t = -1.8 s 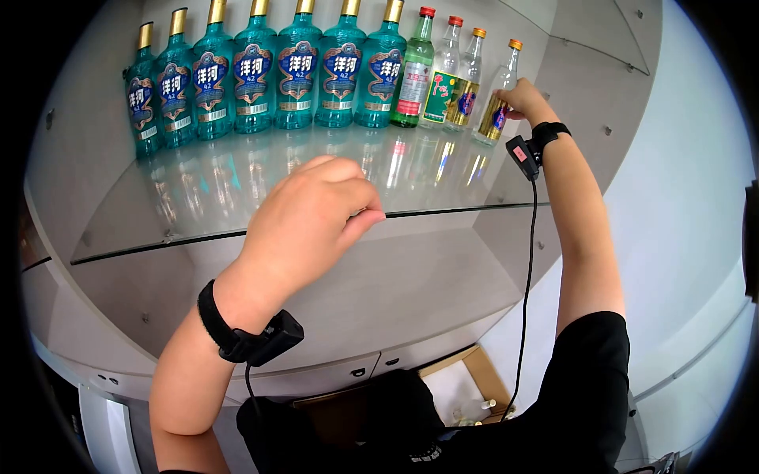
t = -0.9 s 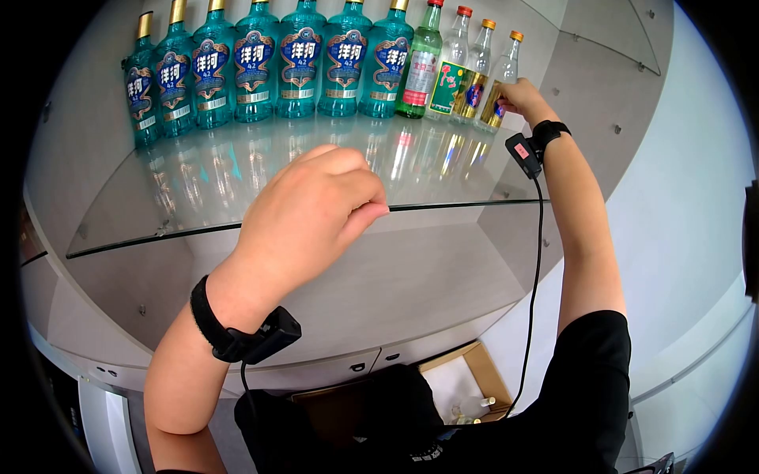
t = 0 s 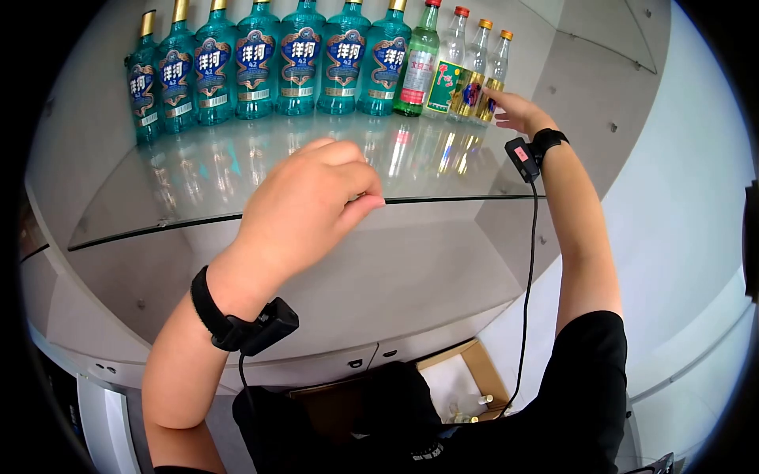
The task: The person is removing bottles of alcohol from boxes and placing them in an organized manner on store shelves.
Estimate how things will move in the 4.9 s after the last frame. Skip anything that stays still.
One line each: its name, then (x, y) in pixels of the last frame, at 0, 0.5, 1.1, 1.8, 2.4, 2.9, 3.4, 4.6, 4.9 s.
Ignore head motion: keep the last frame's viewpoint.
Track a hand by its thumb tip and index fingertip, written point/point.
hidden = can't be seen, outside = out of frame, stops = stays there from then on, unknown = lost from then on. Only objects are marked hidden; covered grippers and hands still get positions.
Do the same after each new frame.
clear bottle with gold and blue label and orange cap: (492, 83) (508, 79) stops
clear bottle with red and white label and gold cap: (463, 418) (463, 418) (463, 418) (464, 424) (478, 402) (468, 370) (473, 320) (544, 99) (519, 94)
left hand: (369, 198)/(363, 192) (372, 201)/(368, 192) (395, 260)/(405, 256) (373, 367)/(372, 365) (392, 379)/(394, 371) (435, 396)/(441, 351) (453, 363)/(448, 318) (545, 136)/(504, 67) (513, 124)/(468, 60)
right hand: (480, 84)/(488, 92) (500, 86)/(502, 92) (524, 340)/(524, 331) (465, 419)/(472, 415) (481, 400)/(491, 398) (491, 354)/(510, 350) (468, 345)/(497, 281) (536, 99)/(550, 60) (514, 92)/(532, 56)

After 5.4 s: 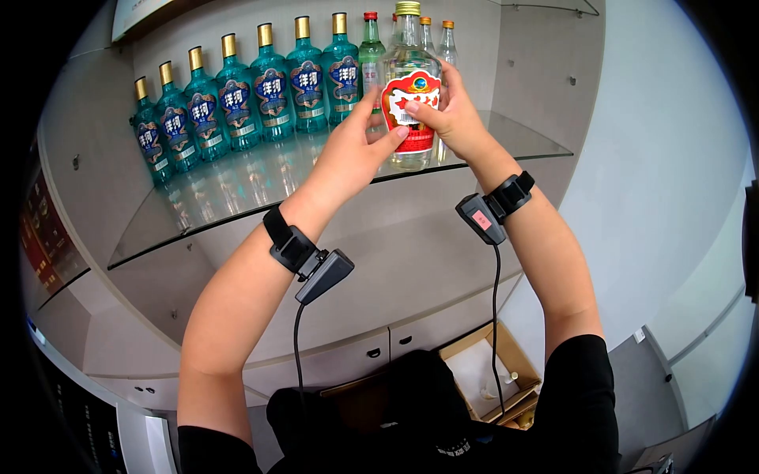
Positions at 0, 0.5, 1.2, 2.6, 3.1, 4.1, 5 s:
clear bottle with red and white label and gold cap: (410, 97) (445, 90) (458, 94) (463, 105) (464, 100) (455, 102) hidden
left hand: (409, 128)/(376, 89) (400, 144)/(399, 126) (387, 176)/(392, 167) (375, 197)/(380, 194) (373, 197)/(379, 197) (370, 198)/(378, 200) (397, 216)/(395, 210)
right hand: (401, 102)/(425, 59) (439, 92)/(460, 60) (465, 95)/(481, 59) (490, 93)/(481, 67) (481, 94)/(482, 62) (464, 87)/(481, 69) (517, 144)/(519, 115)

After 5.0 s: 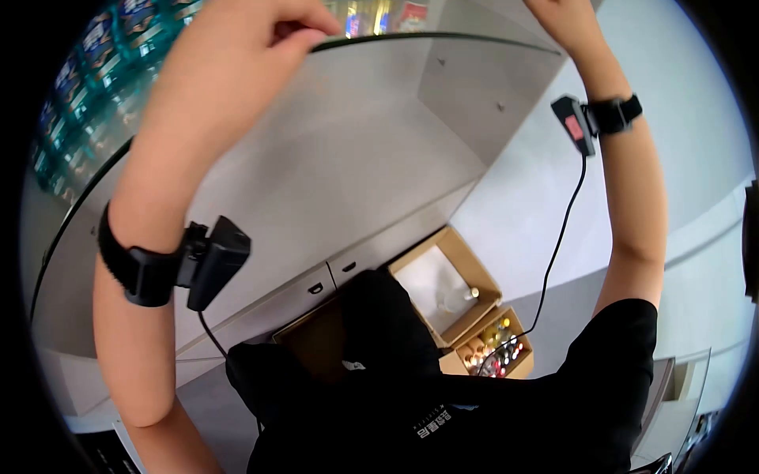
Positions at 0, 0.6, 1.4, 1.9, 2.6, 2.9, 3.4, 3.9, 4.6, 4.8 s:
frosted bottle with white label and gold cap: (454, 299) (454, 299) (450, 298) (422, 273) (373, 283) (354, 252) (431, 167) outside outside outside
left hand: (344, 38)/(338, 30) (316, 172)/(350, 163) (361, 287)/(362, 283) (383, 293)/(382, 252) (388, 297)/(371, 232) (375, 278)/(352, 199) (447, 229)/(402, 88) (209, 50)/(211, 34) (197, 60)/(194, 62) (200, 61)/(196, 63)
right hand: outside (465, 280)/(464, 273) (460, 289)/(461, 286) (435, 262)/(432, 246) (376, 225)/(360, 189) (400, 237)/(364, 175) (438, 255)/(458, 108) outside outside outside

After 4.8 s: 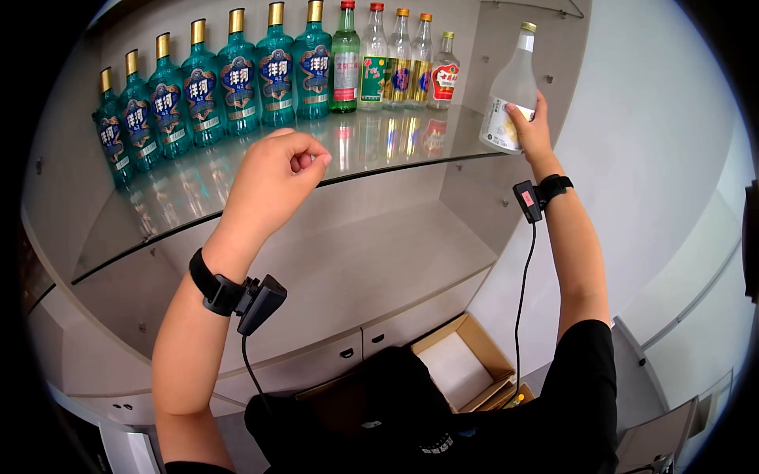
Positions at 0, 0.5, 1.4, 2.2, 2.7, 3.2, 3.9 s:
frosted bottle with white label and gold cap: (512, 96) (501, 93) (485, 88) (473, 85) (467, 82) stops
right hand: (505, 100)/(529, 86) (498, 100)/(513, 84) (490, 94)/(480, 60) (475, 90)/(470, 59) (466, 94)/(470, 73) (457, 95)/(465, 89) (478, 88)/(481, 86)

